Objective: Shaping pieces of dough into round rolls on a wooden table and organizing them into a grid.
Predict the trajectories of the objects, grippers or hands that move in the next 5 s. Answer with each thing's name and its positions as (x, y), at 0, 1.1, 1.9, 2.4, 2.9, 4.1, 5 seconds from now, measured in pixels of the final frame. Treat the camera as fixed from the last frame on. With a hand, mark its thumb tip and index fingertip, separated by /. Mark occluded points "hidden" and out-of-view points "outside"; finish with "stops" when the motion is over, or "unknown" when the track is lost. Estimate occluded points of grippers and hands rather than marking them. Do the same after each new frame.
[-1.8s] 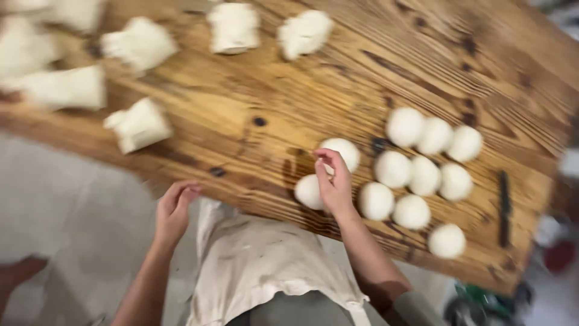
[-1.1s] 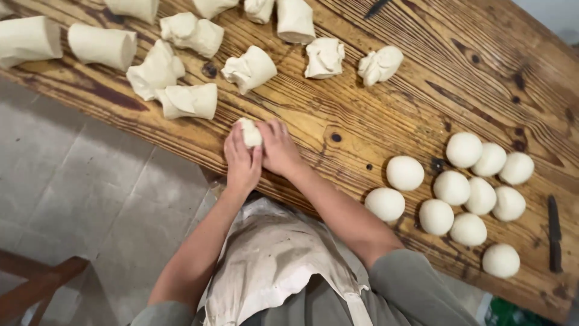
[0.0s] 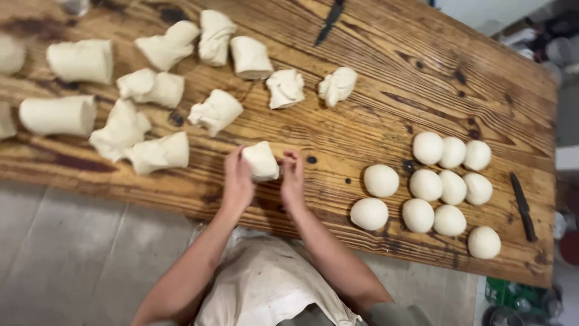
pale dough piece: (261, 161) (270, 195) (269, 169) (268, 177) (263, 184) (261, 164) (273, 183)
left hand: (241, 162)/(242, 149) (280, 172)/(274, 187) (243, 156)/(246, 149) (261, 148)/(268, 152) (254, 164)/(257, 164) (245, 156)/(250, 147) (263, 167)/(272, 172)
right hand: (291, 156)/(288, 149) (289, 169)/(277, 173) (278, 151)/(270, 154) (282, 165)/(276, 168) (270, 161)/(266, 169) (278, 158)/(271, 156) (282, 165)/(277, 171)

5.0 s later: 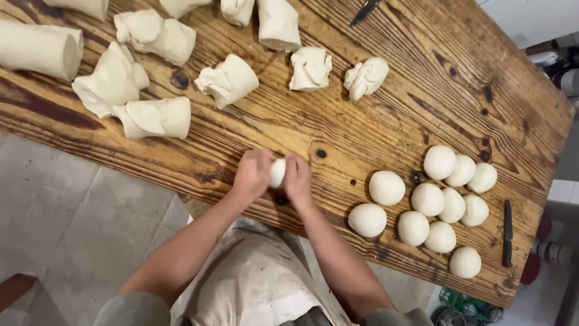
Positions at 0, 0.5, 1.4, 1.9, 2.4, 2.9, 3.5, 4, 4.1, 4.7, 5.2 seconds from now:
pale dough piece: (276, 172) (276, 173) (279, 144) (282, 157) (293, 158) (295, 161) (303, 140) (302, 154) (297, 146) (287, 151) (290, 157)
left hand: (271, 156)/(279, 162) (275, 161)/(279, 161) (267, 139)/(271, 126) (264, 147)/(277, 138) (275, 141)/(286, 130) (286, 142)/(291, 147) (308, 142)/(303, 126) (302, 144)/(302, 133) (289, 134)/(296, 121) (281, 155)/(283, 137) (288, 167)/(290, 143)
right hand: (291, 156)/(283, 161) (287, 158)/(281, 167) (304, 142)/(296, 128) (298, 145)/(294, 143) (307, 142)/(296, 141) (309, 146)/(302, 143) (313, 139)/(306, 135) (307, 148)/(311, 134) (305, 133)/(301, 117) (284, 157)/(287, 136) (281, 175)/(291, 154)

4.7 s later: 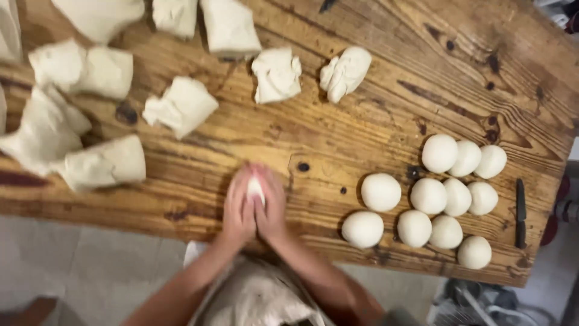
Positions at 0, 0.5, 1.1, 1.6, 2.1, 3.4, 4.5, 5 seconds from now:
pale dough piece: (255, 190) (260, 195) (254, 171) (241, 188) (233, 196) (226, 199) (343, 188) (394, 155)
left hand: (249, 197)/(250, 173) (257, 213)/(258, 178) (246, 166)/(244, 137) (202, 169)/(214, 142) (213, 201)/(220, 172) (151, 246)/(171, 236) (230, 221)/(238, 220) (252, 203)/(248, 198)
right hand: (255, 196)/(255, 170) (255, 213)/(265, 185) (245, 161)/(250, 133) (291, 157)/(280, 136) (251, 178)/(237, 157) (203, 198)/(199, 179) (353, 180)/(350, 168) (421, 118)/(423, 107)

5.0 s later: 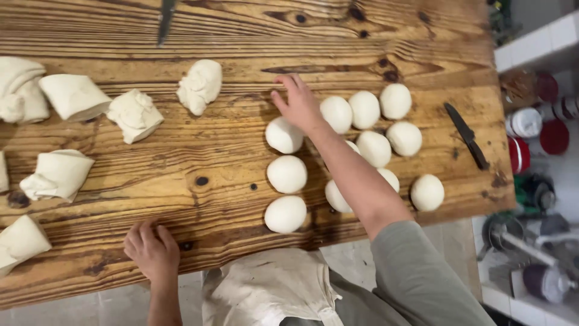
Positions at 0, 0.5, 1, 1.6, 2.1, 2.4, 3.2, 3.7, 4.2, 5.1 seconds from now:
pale dough piece: (200, 86) (191, 94) (181, 139) (168, 221) (148, 218) (147, 204) (138, 204) (156, 215) (156, 223) (174, 235)
left hand: (156, 225)/(152, 223) (155, 226)/(150, 222) (158, 227)/(152, 223) (116, 220)/(136, 204) (103, 201)/(131, 187) (100, 207)/(114, 196) (103, 213)/(108, 201) (136, 217)/(132, 208) (105, 220)/(110, 210) (160, 236)/(163, 231)
right hand: (273, 92)/(274, 81) (176, 80)/(187, 64) (175, 152)/(174, 126) (171, 204)/(171, 204) (142, 192)/(139, 204) (149, 187)/(149, 187) (147, 192)/(142, 186) (146, 196)/(151, 187) (153, 198)/(152, 204) (169, 222)/(167, 231)

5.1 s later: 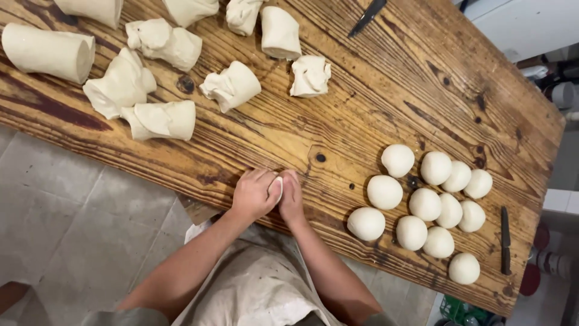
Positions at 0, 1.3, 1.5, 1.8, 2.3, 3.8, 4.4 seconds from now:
pale dough piece: (276, 188) (287, 146) (284, 164) (283, 149) (285, 151) (297, 146) (292, 150)
left hand: (282, 184)/(278, 181) (285, 136)/(289, 131) (284, 150)/(279, 159) (278, 147)/(281, 135) (282, 141)/(286, 127) (291, 141)/(291, 122) (290, 144)/(288, 128)
right hand: (289, 176)/(275, 182) (300, 141)/(294, 136) (297, 155)/(284, 156) (300, 141)/(296, 130) (305, 147)/(299, 141) (299, 144)/(306, 131) (285, 144)/(291, 126)

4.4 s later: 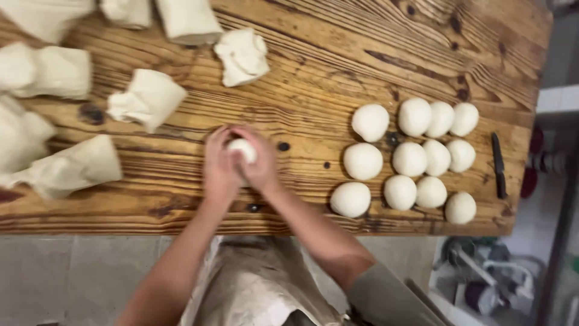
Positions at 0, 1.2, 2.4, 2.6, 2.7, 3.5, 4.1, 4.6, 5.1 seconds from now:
pale dough piece: (242, 154) (255, 177) (223, 177) (220, 180) (221, 179) (316, 207) stops
pale dough piece: (147, 100) (147, 100) (147, 100) (147, 100) (147, 100) (147, 100) (178, 132) (214, 168) (221, 164)
left hand: (234, 151)/(228, 132) (247, 171)/(250, 156) (163, 169)/(181, 140) (169, 176)/(186, 153) (188, 163)/(212, 143) (164, 216)/(178, 209) (135, 260)/(146, 247) (182, 143)/(201, 151) (197, 162)/(195, 150)
right hand: (230, 150)/(233, 126) (246, 179)/(253, 150) (252, 182)/(251, 158) (244, 166)/(238, 146) (226, 170)/(225, 150) (235, 183)/(239, 156) (172, 174)/(182, 122) (211, 184)/(209, 166) (228, 168)/(224, 145)

